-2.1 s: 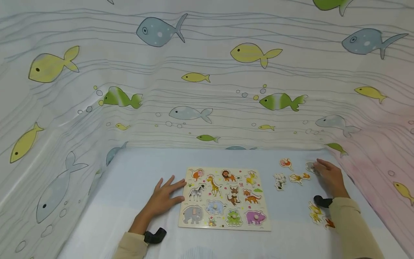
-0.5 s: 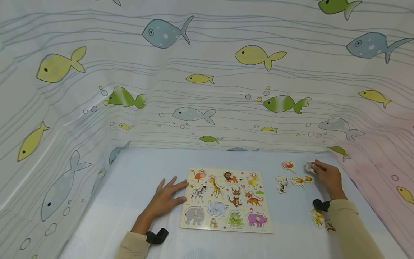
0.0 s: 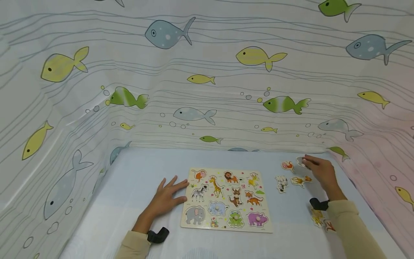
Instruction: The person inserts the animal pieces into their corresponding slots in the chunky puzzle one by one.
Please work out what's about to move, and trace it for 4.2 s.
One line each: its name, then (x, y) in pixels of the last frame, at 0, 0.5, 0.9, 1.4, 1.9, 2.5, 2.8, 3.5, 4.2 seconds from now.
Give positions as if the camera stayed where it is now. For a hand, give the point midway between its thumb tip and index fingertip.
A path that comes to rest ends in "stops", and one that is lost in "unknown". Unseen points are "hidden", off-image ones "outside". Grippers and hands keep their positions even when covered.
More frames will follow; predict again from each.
gray elephant puzzle piece: (303, 163) (296, 165) (291, 167) (282, 171) (270, 177) (256, 181) (248, 185) (230, 191) (211, 198)
right hand: (302, 158) (296, 161) (291, 164) (281, 167) (268, 175) (254, 179) (244, 183) (226, 189) (207, 197)

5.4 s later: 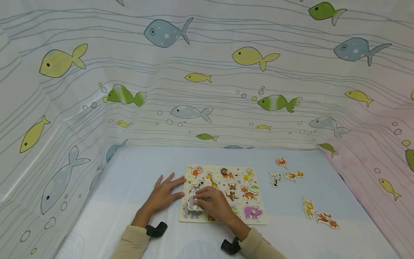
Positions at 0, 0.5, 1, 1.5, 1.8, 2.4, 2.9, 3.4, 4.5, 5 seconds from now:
gray elephant puzzle piece: (195, 203) (192, 206) (191, 208) stops
right hand: (189, 201) (188, 203) (187, 206) (186, 208) (185, 209) (184, 209) (184, 210) (185, 209) (221, 170) (266, 155)

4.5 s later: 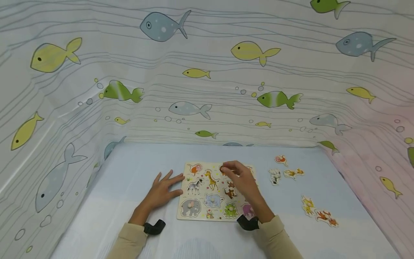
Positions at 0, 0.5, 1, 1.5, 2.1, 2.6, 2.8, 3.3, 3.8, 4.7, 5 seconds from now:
yellow giraffe puzzle piece: (293, 173) (293, 173) (293, 173) (293, 173) (293, 173) (293, 175) (293, 175) (295, 176) (284, 175) (248, 172) (238, 173)
right hand: (219, 168) (265, 153) (296, 158) (299, 165) (292, 169) (292, 170) (292, 170) (292, 168) (278, 165) (239, 164) (230, 166)

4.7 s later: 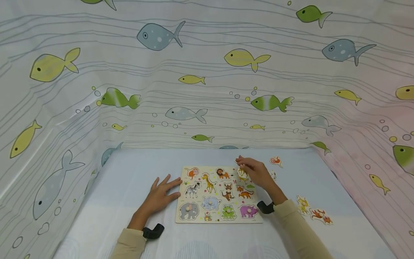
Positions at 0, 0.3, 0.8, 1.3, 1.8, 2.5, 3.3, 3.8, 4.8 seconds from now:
yellow giraffe puzzle piece: (243, 172) (234, 173) (224, 173) (218, 176) (214, 179) (211, 182) (211, 187) stops
right hand: (235, 166) (226, 168) (218, 169) (211, 170) (206, 173) (204, 176) (203, 183) stops

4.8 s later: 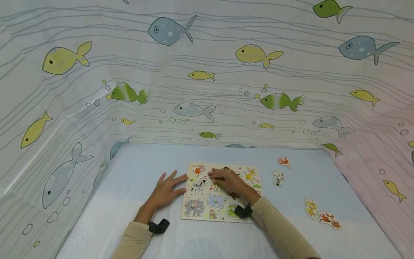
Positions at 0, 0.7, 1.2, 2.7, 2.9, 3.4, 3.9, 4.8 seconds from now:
right hand: (207, 180) (207, 173) (214, 173) (296, 187) (308, 191) (329, 200) (335, 208) (328, 214)

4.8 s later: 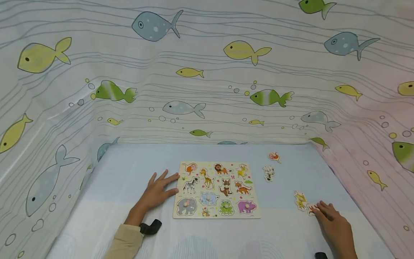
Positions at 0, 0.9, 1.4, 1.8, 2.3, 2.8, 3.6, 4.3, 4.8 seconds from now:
orange tiger puzzle piece: (316, 210) (320, 208) (320, 207) (321, 207) (324, 207) (324, 207) (321, 206) (303, 199) (278, 186)
right hand: (316, 206) (320, 206) (321, 203) (322, 203) (324, 202) (324, 203) (322, 202) (303, 198) (275, 187)

